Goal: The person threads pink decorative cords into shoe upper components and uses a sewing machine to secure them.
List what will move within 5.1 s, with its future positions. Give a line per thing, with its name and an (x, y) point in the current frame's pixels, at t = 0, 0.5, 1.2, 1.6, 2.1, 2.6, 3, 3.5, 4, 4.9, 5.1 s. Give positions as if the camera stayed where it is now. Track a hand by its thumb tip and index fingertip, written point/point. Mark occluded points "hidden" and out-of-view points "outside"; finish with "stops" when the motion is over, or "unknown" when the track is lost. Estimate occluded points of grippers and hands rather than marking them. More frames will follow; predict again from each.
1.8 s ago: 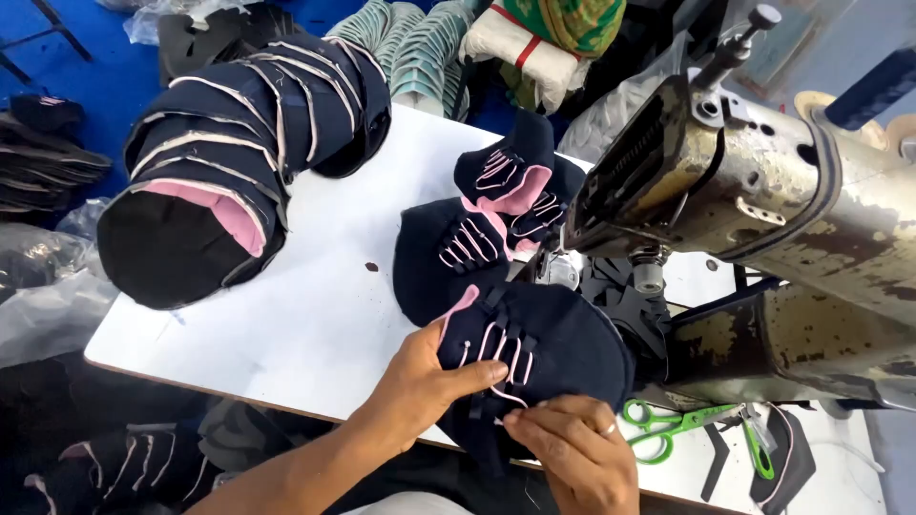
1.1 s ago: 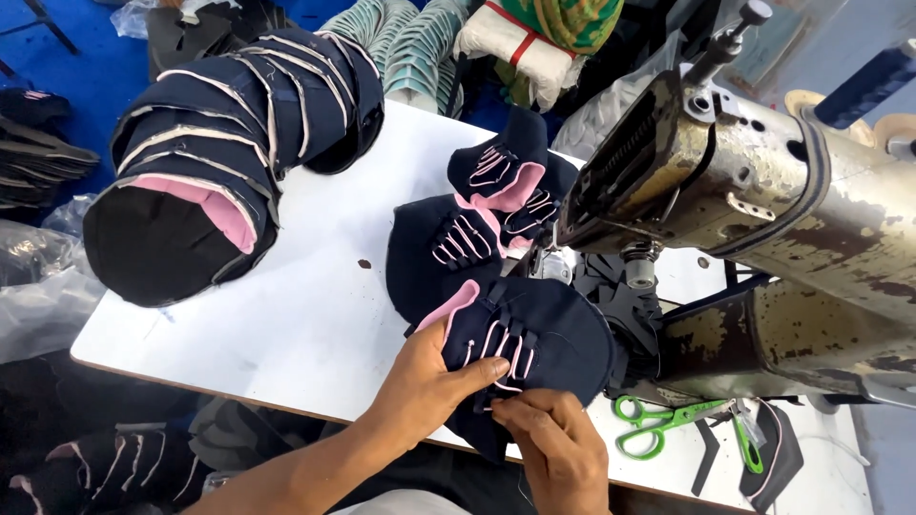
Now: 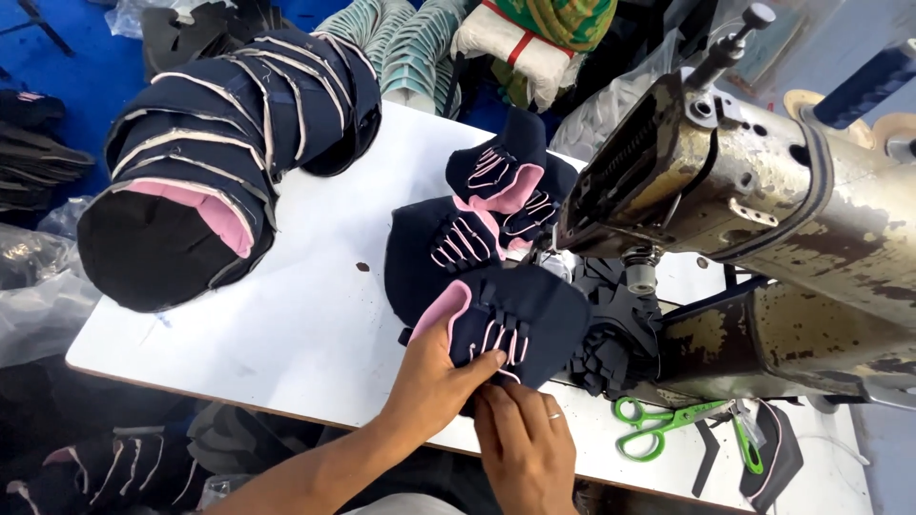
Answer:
navy shoe upper with pink lining and cord: (504, 332) (479, 368) (493, 397) (496, 371) (488, 365) (490, 362) (486, 360) (490, 359) (491, 363) (471, 448) (478, 439)
left hand: (496, 351)/(473, 294) (467, 367)/(447, 312) (493, 399)/(493, 351) (490, 382)/(481, 336) (482, 378)/(482, 348) (488, 380)/(486, 349) (486, 388)/(489, 359) (491, 380)/(492, 353) (497, 373)/(494, 364) (482, 428)/(485, 419) (496, 419)/(497, 379)
right hand: (484, 400)/(492, 383) (583, 380)/(582, 374) (546, 369)/(544, 372) (508, 382)/(515, 373) (526, 373)/(526, 361) (523, 372)/(525, 361) (521, 371)/(519, 368) (526, 373)/(531, 365) (525, 373)/(533, 368) (506, 396)/(509, 384) (514, 395)/(512, 388)

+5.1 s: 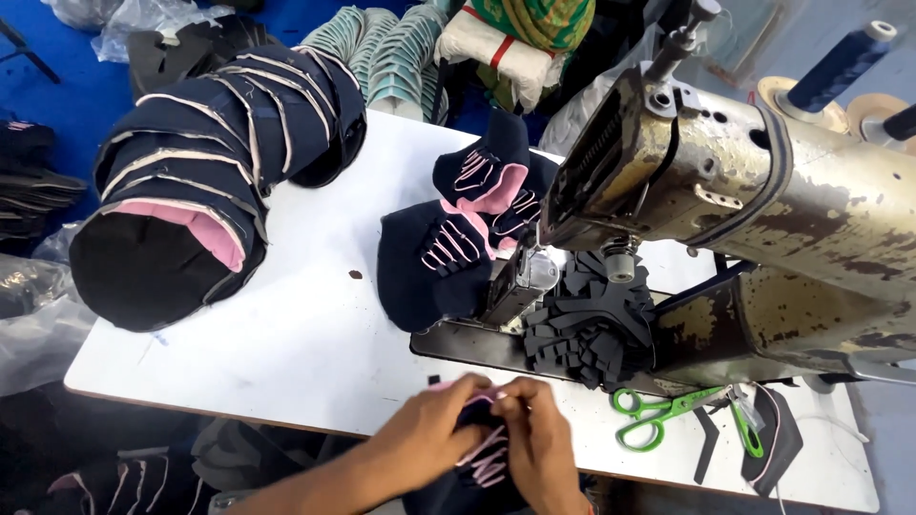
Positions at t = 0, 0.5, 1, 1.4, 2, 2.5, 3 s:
navy shoe upper with pink lining and cord: (469, 451) (459, 444) (461, 445) (463, 443) (477, 440) (495, 429) (503, 374)
left hand: (486, 429)/(485, 390) (476, 389)/(500, 354) (468, 389)/(499, 345) (472, 400)/(502, 346) (485, 408)/(503, 338) (498, 386)/(513, 316) (491, 326)/(498, 287)
right hand: (504, 405)/(501, 398) (500, 416)/(499, 403) (498, 416)/(499, 397) (503, 414)/(504, 397) (517, 409)/(518, 395) (523, 388)/(527, 381) (526, 327)/(535, 321)

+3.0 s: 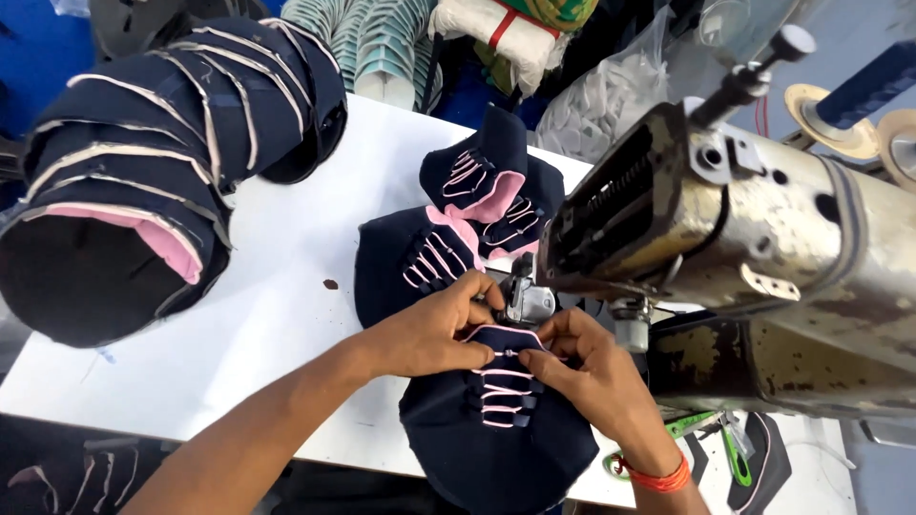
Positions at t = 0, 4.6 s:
navy shoe upper with pink lining and cord: (498, 412) (431, 233)
left hand: (488, 359)/(496, 309) (119, 226)/(95, 227)

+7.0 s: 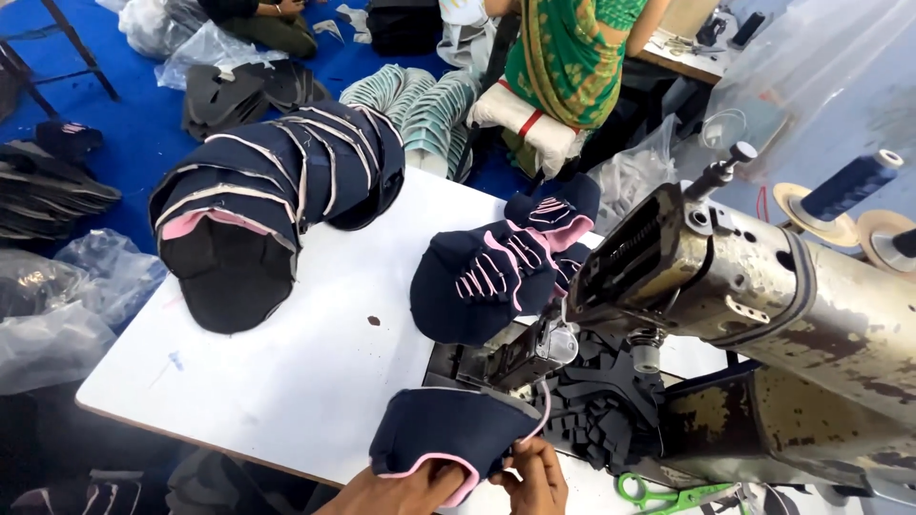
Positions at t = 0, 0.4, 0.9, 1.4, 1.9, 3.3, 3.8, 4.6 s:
navy shoe upper with pink lining and cord: (455, 436) (488, 447) (514, 404) (500, 398) (502, 397) (504, 398) (503, 401) (493, 398)
left hand: (442, 494)/(456, 457) (459, 501)/(460, 383) (479, 421)/(498, 413) (497, 415)/(488, 399) (487, 398)/(473, 388) (495, 404)/(479, 399) stops
right hand: (529, 450)/(521, 447) (631, 426)/(623, 433) outside outside/(481, 514) (547, 452)/(549, 447) (518, 455)/(526, 449) (514, 455)/(521, 449) (492, 452)/(495, 431)

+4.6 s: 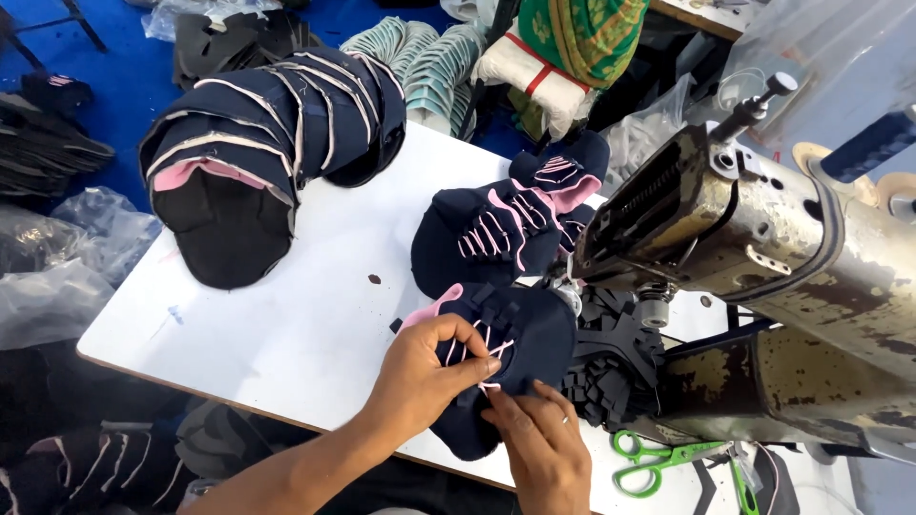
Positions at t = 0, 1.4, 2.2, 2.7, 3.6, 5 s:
navy shoe upper with pink lining and cord: (494, 360) (453, 402) (463, 396) (467, 398) (513, 396) (495, 376)
left hand: (495, 366)/(478, 364) (451, 432)/(449, 418) (468, 419)/(455, 367) (477, 443)/(477, 395) (485, 405)/(482, 346) (495, 372)/(498, 364)
right hand: (491, 415)/(494, 394) (588, 415)/(581, 391) (540, 416)/(545, 400) (514, 412)/(527, 389) (427, 511)/(431, 502) (482, 440)/(489, 422)

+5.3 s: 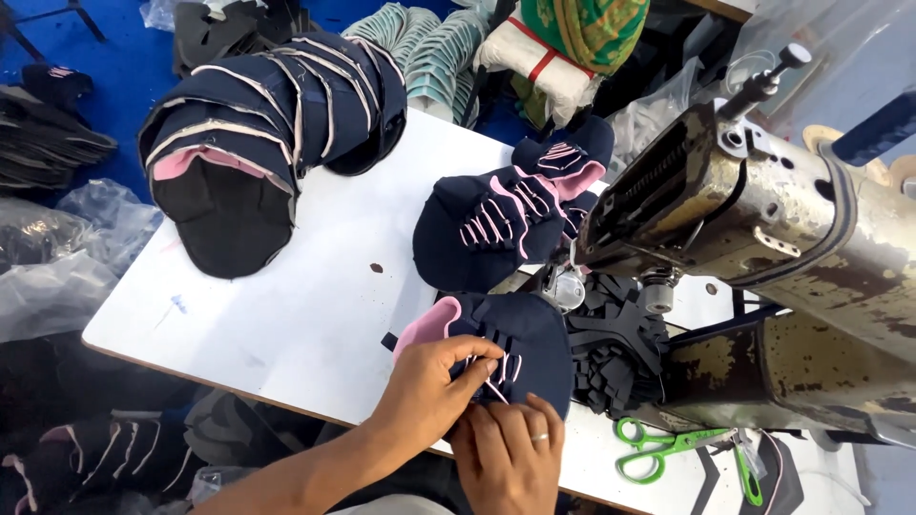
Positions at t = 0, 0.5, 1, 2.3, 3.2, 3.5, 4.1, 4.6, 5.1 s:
navy shoe upper with pink lining and cord: (490, 360) (487, 425) (473, 377) (452, 385) (482, 450) (483, 452) (485, 454) (487, 453) (502, 446)
left hand: (491, 362)/(498, 354) (484, 438)/(492, 384) (474, 407)/(470, 360) (470, 430)/(488, 372) (485, 430)/(525, 385) (496, 429)/(530, 401) (494, 426)/(529, 398) (515, 432)/(522, 401) (520, 416)/(537, 355)
right hand: (462, 420)/(472, 407) (574, 365)/(562, 361) (516, 389)/(513, 372) (517, 384)/(522, 379) (539, 432)/(537, 411) (530, 436)/(533, 419) (525, 436)/(526, 418) (527, 436)/(528, 418) (578, 398)/(564, 378)

